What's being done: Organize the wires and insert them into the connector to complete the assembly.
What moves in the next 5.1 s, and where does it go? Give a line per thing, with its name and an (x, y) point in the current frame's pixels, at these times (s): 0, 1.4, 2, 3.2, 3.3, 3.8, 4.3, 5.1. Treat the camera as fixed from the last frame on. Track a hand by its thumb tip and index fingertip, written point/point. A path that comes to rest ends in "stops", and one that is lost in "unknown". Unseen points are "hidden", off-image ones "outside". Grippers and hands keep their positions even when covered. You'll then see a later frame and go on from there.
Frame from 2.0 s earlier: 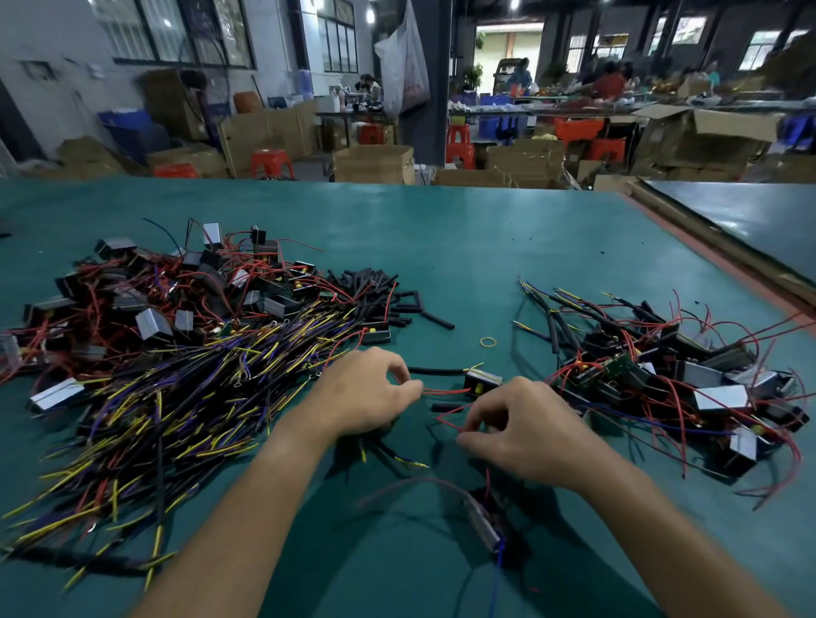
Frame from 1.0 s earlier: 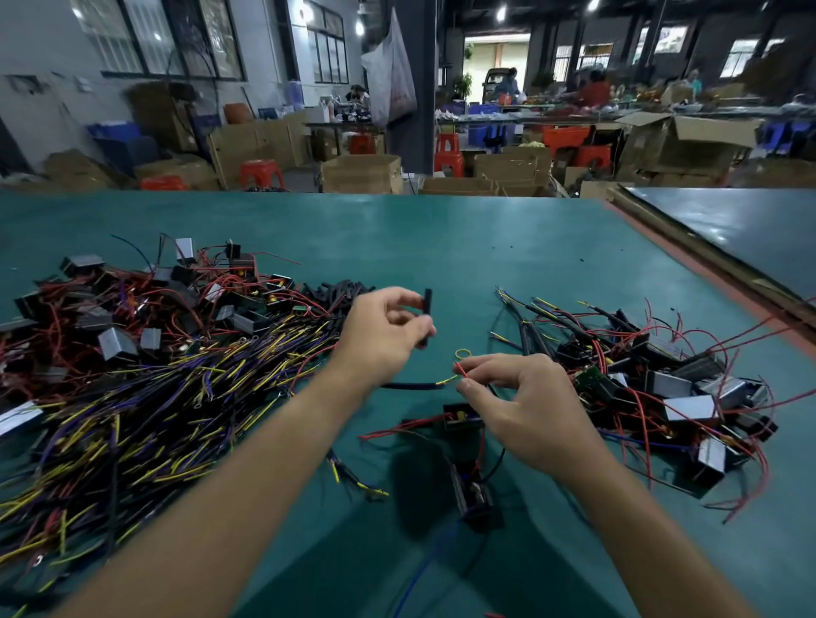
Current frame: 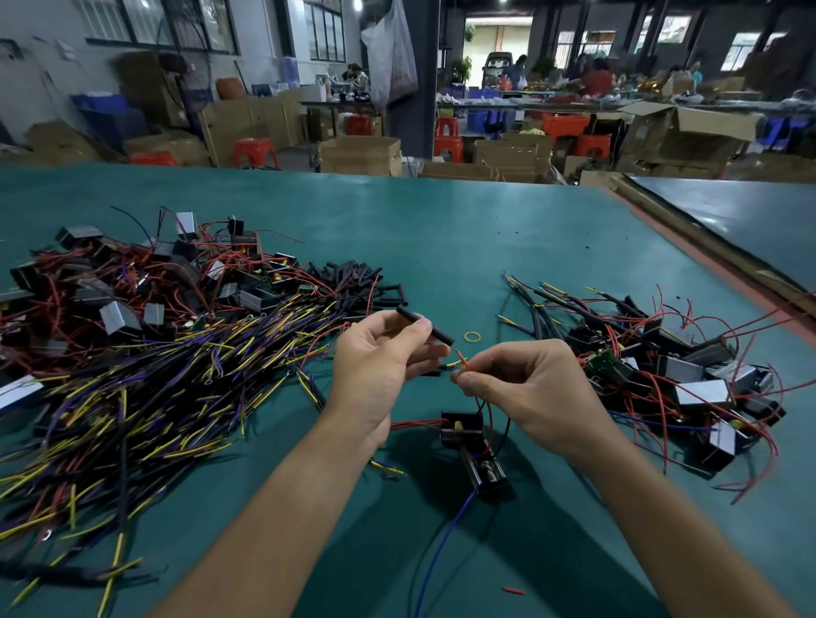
short black sleeve tube: (426, 326) (442, 336) (445, 346) (441, 346) (449, 351) (471, 354) (464, 360) (465, 374)
left hand: (426, 322)/(426, 322) (462, 357)/(457, 341) (462, 368)/(462, 353) (463, 368)/(459, 353) (466, 372)/(464, 355) (453, 374)/(458, 343) (473, 347)/(466, 350) (465, 361)/(461, 376)
right hand: (458, 380)/(460, 382) (474, 394)/(469, 394) (480, 370)/(485, 380) (467, 392)/(478, 400) (465, 390)/(478, 400) (481, 383)/(486, 389) (471, 394)/(473, 392) (477, 417)/(479, 381)

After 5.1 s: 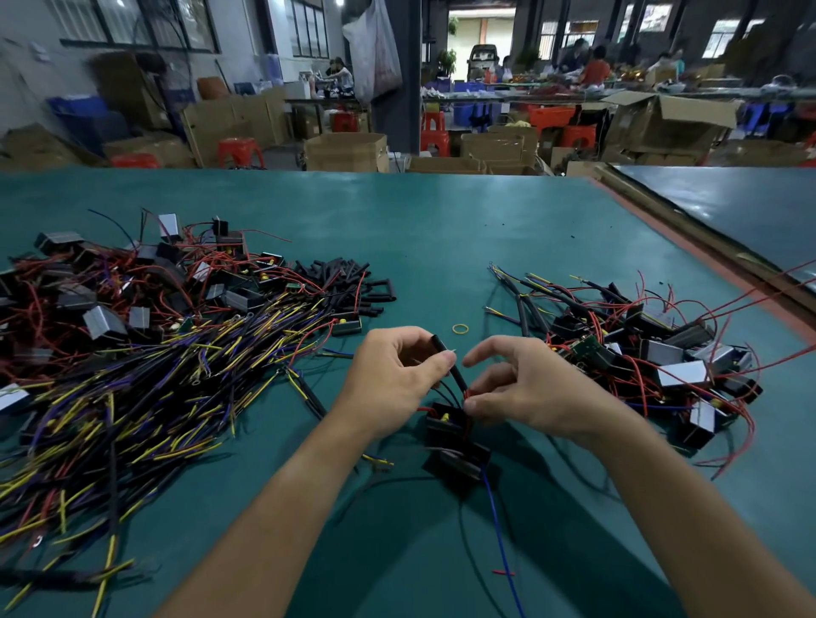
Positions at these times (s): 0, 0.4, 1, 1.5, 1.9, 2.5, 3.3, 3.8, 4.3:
pair of small black modules with red, black and blue wires: (455, 446) (454, 445) (460, 445) (466, 442) (467, 437) stops
short black sleeve tube: (450, 364) (452, 374) (468, 387) (484, 382) stops
short black sleeve tube: hidden hidden hidden hidden hidden (352, 225) (418, 347) (427, 384) (426, 393)
left hand: (451, 352)/(446, 367) (459, 366)/(450, 374) (477, 393)/(470, 385) (398, 300)/(378, 280) (327, 254)/(338, 241) (356, 222)/(359, 229) (397, 320)/(396, 325) (432, 357)/(439, 347) (444, 356)/(446, 373)
right hand: (463, 407)/(465, 372) (461, 414)/(459, 371) (459, 353)/(466, 363) (476, 330)/(486, 350) (467, 337)/(481, 361) (476, 339)/(478, 341) (455, 369)/(454, 383) (457, 372)/(468, 376) (455, 376)/(469, 378)

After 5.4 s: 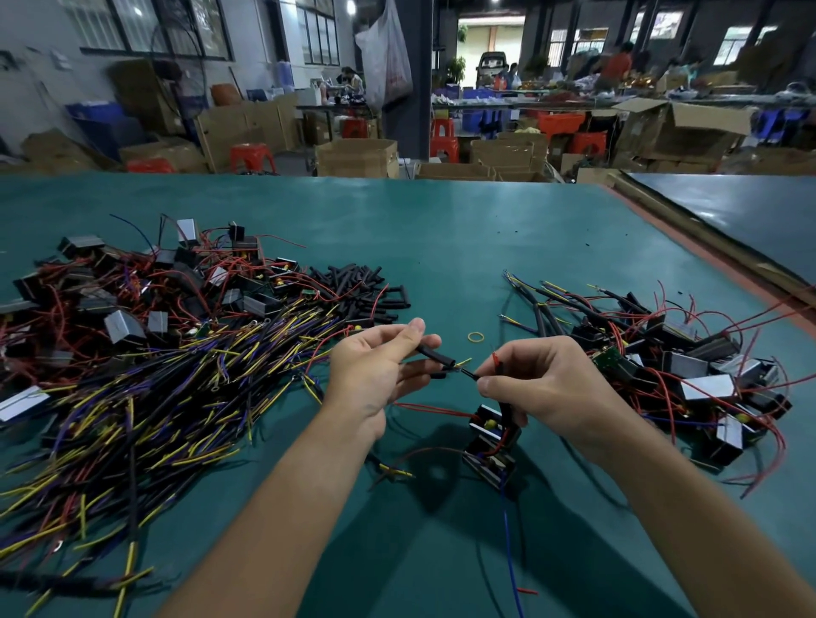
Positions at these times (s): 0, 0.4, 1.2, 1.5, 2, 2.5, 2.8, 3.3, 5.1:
pair of small black modules with red, black and blue wires: (490, 447) (492, 445) (492, 445) (493, 447) (482, 444) (474, 444) (474, 442) (476, 442) (484, 463)
short black sleeve tube: (505, 401) (508, 404) (507, 401) (507, 400) (504, 380) (511, 380) (507, 378) (493, 373) hidden
short black sleeve tube: (435, 356) (439, 357) (439, 349) (447, 357) (453, 367) (470, 378) (471, 384) (475, 377) hidden
black cable with yellow and purple wires: (316, 394) (316, 394) (316, 394) (316, 394) (316, 394) (316, 394) (316, 394) (316, 394) (337, 313)
left hand: (423, 319)/(423, 329) (424, 319)/(424, 327) (455, 340)/(440, 332) (472, 358)/(459, 345) (472, 366)/(453, 348) (478, 373)/(462, 370) (491, 385)/(479, 387) (490, 389)/(484, 403) (509, 393)/(479, 411)
right hand: (476, 384)/(481, 386) (479, 380)/(483, 386) (479, 380)/(482, 382) (477, 383)/(482, 382) (485, 400)/(492, 391) (484, 417)/(496, 397) (484, 417)/(493, 393) (495, 385)/(485, 385) (334, 306)/(303, 311)

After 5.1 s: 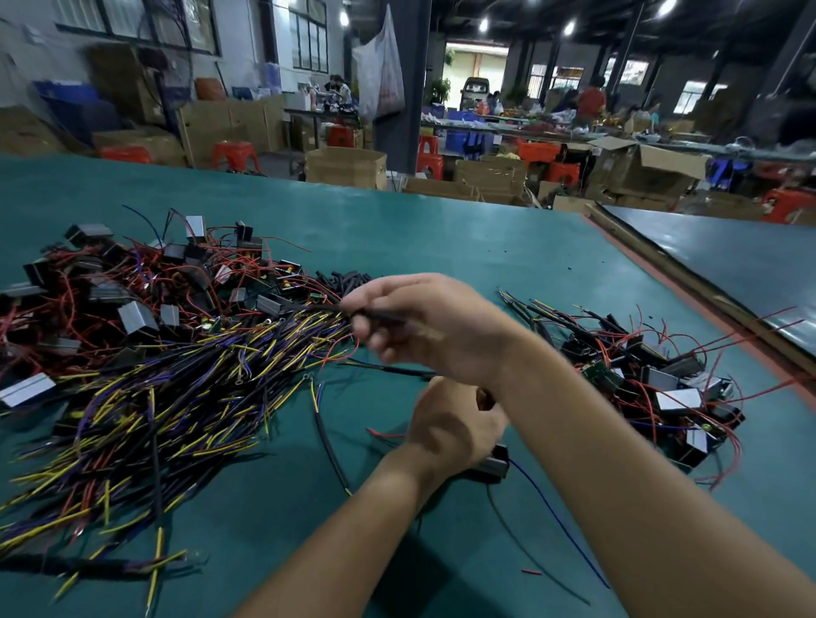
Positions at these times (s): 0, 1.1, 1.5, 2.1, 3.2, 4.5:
short black sleeve tube: hidden (477, 382) (477, 381) (482, 404) stops
black cable with yellow and purple wires: (385, 316) (545, 311) (540, 314) (547, 311) (578, 339) (570, 308)
left hand: (512, 398)/(485, 414) (526, 362)/(517, 347) (535, 378)/(527, 358) (508, 360)/(507, 370) (505, 361)/(504, 368) (512, 367)/(519, 362)
right hand: (370, 310)/(347, 313) (533, 318)/(537, 324) (526, 323)/(527, 333) (513, 344)/(509, 350) (511, 387)/(518, 378) (518, 344)/(522, 356)

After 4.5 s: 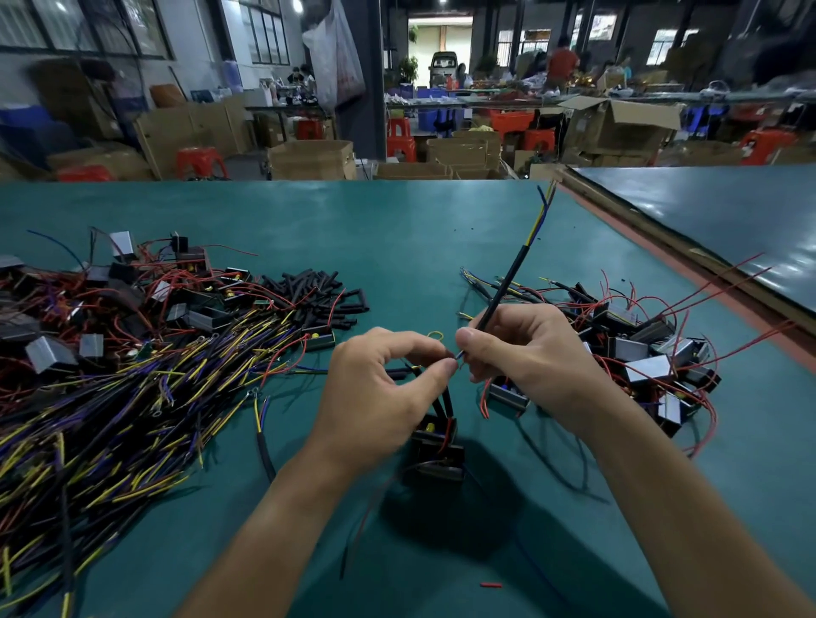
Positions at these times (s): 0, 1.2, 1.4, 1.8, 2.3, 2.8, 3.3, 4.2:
pair of small black modules with red, black and blue wires: (437, 449) (437, 447) (435, 448) (440, 447) (439, 477) stops
short black sleeve tube: (446, 399) (443, 391) (444, 391) (454, 395) (462, 424) (464, 420) (465, 431) (460, 417)
short black sleeve tube: (436, 405) (432, 398) (433, 401) (441, 403) (446, 428) (450, 428) (445, 397) (452, 429)
black cable with yellow and purple wires: (504, 287) (521, 279) (513, 284) (541, 299) (525, 306) (517, 310) (519, 308) (522, 315)
left hand: (451, 360)/(455, 354) (433, 354)/(390, 323) (436, 358)/(421, 343) (448, 364)/(455, 357) (472, 388)/(470, 385) (463, 384)/(459, 373) (471, 373)/(451, 368) (469, 362)/(461, 364)
right hand: (456, 333)/(460, 346) (472, 310)/(481, 327) (467, 312)/(473, 330) (472, 311)/(478, 322) (462, 324)/(469, 342) (459, 340)/(470, 349) (460, 342)/(468, 349) (460, 350)/(463, 353)

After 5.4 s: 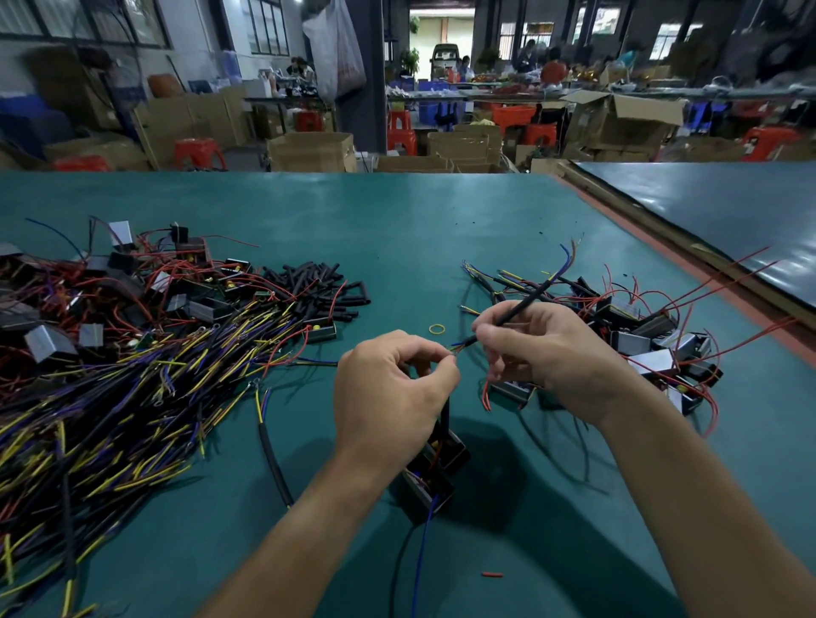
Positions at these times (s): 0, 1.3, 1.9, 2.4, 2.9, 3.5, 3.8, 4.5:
short black sleeve tube: (445, 413) (451, 403) (451, 403) (453, 407) (452, 406) (453, 403) (458, 409) (456, 426)
black cable with yellow and purple wires: (522, 306) (491, 335) (457, 317) (506, 316) (520, 319) (524, 310) (524, 309) (509, 298)
left hand: (454, 355)/(455, 360) (449, 356)/(453, 373) (449, 358)/(452, 369) (453, 357)/(455, 372) (449, 358)/(453, 371) (452, 357)/(455, 369) (463, 364)/(456, 377) (461, 370)/(458, 381)
right hand: (472, 336)/(476, 333) (459, 346)/(457, 352) (451, 363)/(455, 362) (467, 369)/(461, 375) (454, 370)/(459, 355) (462, 356)/(464, 364) (463, 356)/(467, 364) (458, 351)/(467, 372)

